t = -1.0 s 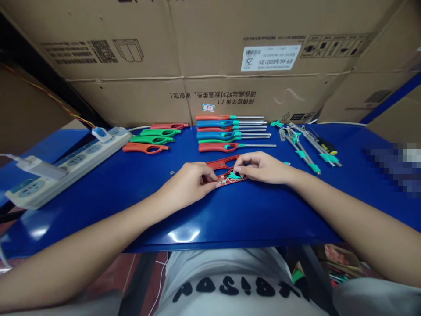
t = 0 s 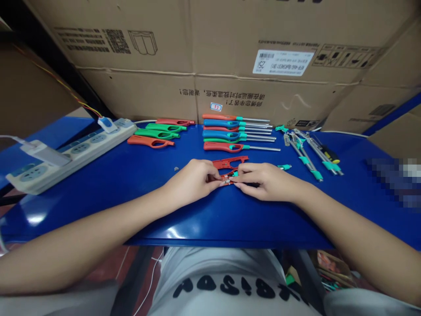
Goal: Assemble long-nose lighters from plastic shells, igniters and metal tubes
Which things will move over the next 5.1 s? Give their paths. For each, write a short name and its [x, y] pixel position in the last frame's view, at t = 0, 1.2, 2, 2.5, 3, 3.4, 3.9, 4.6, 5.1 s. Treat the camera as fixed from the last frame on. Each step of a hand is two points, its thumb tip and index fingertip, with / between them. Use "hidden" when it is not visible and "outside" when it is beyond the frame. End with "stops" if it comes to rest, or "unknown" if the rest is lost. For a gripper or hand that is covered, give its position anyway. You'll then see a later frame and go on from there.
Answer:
red lighter body with metal tube: [228, 180] [228, 180] [241, 178] stops
left hand: [223, 183]/[222, 184] [223, 182]/[221, 182] [227, 189]/[242, 182] [226, 190]/[242, 182] [227, 189]/[240, 183] [226, 184]/[240, 182] [226, 184]/[239, 183] [227, 175]/[235, 171] [214, 168]/[219, 168]
right hand: [238, 185]/[234, 188] [239, 189]/[230, 186] [253, 182]/[250, 181] [252, 179]/[249, 181] [250, 179]/[247, 182] [248, 179]/[248, 182] [249, 178]/[248, 182] [248, 159]/[240, 156] [246, 168]/[244, 168]

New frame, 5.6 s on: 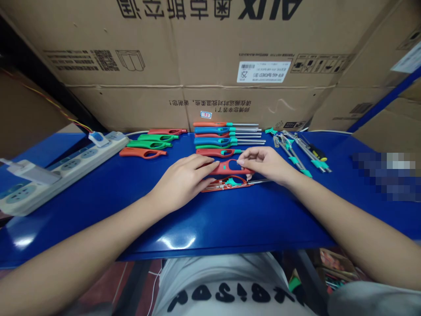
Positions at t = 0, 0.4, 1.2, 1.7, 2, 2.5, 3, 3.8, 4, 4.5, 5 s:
red lighter body with metal tube: [228, 184] [228, 186] [227, 187] [226, 186] [226, 186] [225, 180] [225, 173] [224, 179] [223, 178] [226, 179] [223, 173]
red lighter shell cover half: [224, 168] [224, 179] [224, 182] [223, 183] [223, 183] [223, 178] [223, 171] [223, 178] [222, 178] [225, 178] [222, 172]
left hand: [212, 178]/[219, 166] [217, 187]/[221, 177] [216, 190]/[215, 185] [215, 192]/[214, 185] [215, 191]/[214, 185] [220, 185]/[219, 182] [217, 177]/[215, 172] [219, 184]/[217, 178] [220, 184]/[211, 185] [220, 185]/[223, 172] [216, 180]/[218, 173]
right hand: [234, 164]/[239, 164] [235, 185]/[228, 173] [235, 190]/[231, 179] [235, 190]/[231, 179] [237, 189]/[231, 179] [235, 184]/[236, 182] [239, 176]/[242, 175] [232, 182]/[239, 180] [228, 183]/[234, 179] [238, 175]/[237, 176] [235, 177]/[231, 172]

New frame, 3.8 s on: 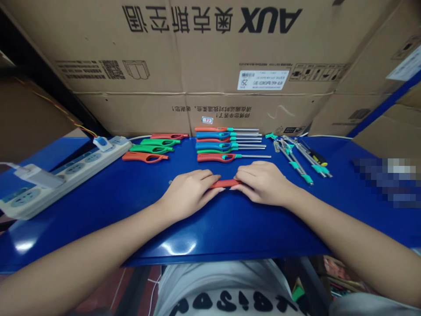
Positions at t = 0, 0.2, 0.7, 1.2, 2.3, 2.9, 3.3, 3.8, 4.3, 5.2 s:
red lighter body with metal tube: [225, 183] [225, 183] [228, 184] [224, 178] [225, 175] [222, 178] [225, 185] [232, 189] [236, 191] [236, 197]
red lighter shell cover half: [224, 183] [223, 182] [226, 183] [223, 177] [223, 176] [217, 178] [222, 185] [226, 188] [230, 191] [233, 197]
black and yellow screwdriver: [316, 157] [316, 157] [316, 157] [316, 157] [316, 157] [316, 157] [316, 157] hidden hidden [216, 162]
left hand: [220, 189]/[218, 182] [221, 189]/[213, 189] [221, 190]/[224, 177] [217, 185]/[219, 178] [217, 184]/[221, 177] [217, 181]/[215, 188] [218, 190]/[221, 187] [221, 196]/[227, 181] [212, 197]/[214, 192] [221, 205]/[231, 198]
right hand: [233, 186]/[241, 185] [230, 187]/[235, 184] [239, 180]/[238, 181] [236, 182]/[232, 177] [240, 180]/[228, 162] [246, 177]/[241, 178] [242, 186]/[247, 188] [296, 144]/[300, 142] unknown

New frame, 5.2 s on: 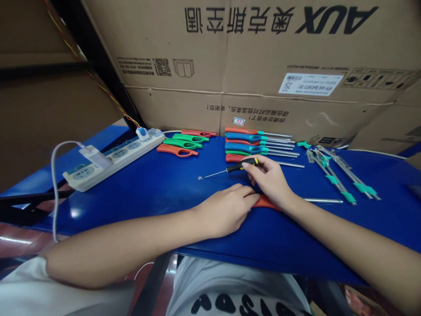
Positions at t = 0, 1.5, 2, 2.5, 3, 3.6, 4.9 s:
red lighter body with metal tube: [268, 203] [279, 201] [280, 199] [280, 199] [280, 199] [280, 199] [276, 199]
red lighter shell cover half: [264, 202] [273, 199] [275, 198] [275, 198] [275, 198] [275, 198] [271, 199]
black and yellow screwdriver: [249, 163] [297, 145] [297, 147] [297, 148] [300, 147] [301, 147] [287, 159]
tiny metal screw: [201, 178] [252, 178] [253, 179] [253, 181] [255, 180] [254, 180] [262, 193]
left hand: [251, 208]/[260, 202] [258, 207]/[263, 190] [258, 186]/[256, 182] [257, 187]/[257, 184] [258, 185]/[259, 185] [258, 185]/[259, 185] [255, 207]/[260, 193]
right hand: [242, 163]/[243, 165] [304, 125]/[295, 138] [301, 128]/[293, 138] [303, 126]/[293, 138] [306, 126]/[295, 138] [304, 127]/[295, 137] [269, 166]/[279, 132]

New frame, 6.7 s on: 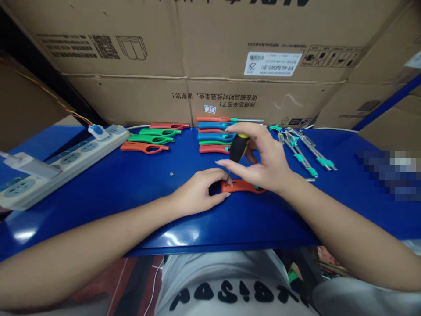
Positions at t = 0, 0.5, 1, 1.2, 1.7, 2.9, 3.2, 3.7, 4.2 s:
black and yellow screwdriver: [238, 148] [238, 153] [233, 148] [239, 151] [231, 151] [230, 154] [232, 152] [244, 154] [236, 148]
right hand: [223, 165]/[222, 131] [231, 157]/[219, 133] [235, 144]/[216, 120] [230, 150]/[221, 127] [238, 147]/[218, 129] [231, 154]/[219, 137] [241, 144]/[221, 133] [231, 155]/[223, 137] [241, 144]/[221, 126]

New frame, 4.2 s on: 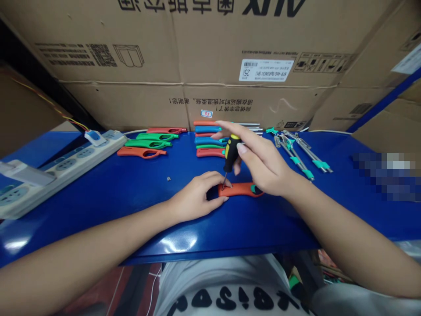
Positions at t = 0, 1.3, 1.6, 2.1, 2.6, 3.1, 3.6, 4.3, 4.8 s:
red lighter body with metal tube: [245, 190] [245, 189] [242, 189] [238, 186] [229, 173] [223, 150] stops
red lighter shell cover half: [241, 189] [241, 189] [239, 188] [233, 187] [223, 172] [218, 149] stops
black and yellow screwdriver: [231, 154] [229, 158] [230, 159] [252, 138] [312, 118] [305, 120] [291, 132] [287, 138] [337, 141]
left hand: [226, 198]/[231, 190] [227, 197]/[231, 189] [227, 197]/[230, 189] [218, 196]/[227, 183] [217, 173]/[224, 172] [218, 150]/[220, 147] [218, 150]/[218, 142] [154, 142]/[152, 138] [142, 157]/[142, 155]
right hand: [236, 149]/[216, 132] [233, 155]/[212, 145] [225, 155]/[222, 149] [242, 138]/[251, 129] [300, 117]/[310, 114] [297, 119]/[304, 115] [284, 132]/[289, 127] [282, 141]/[283, 138] [321, 143]/[337, 140]

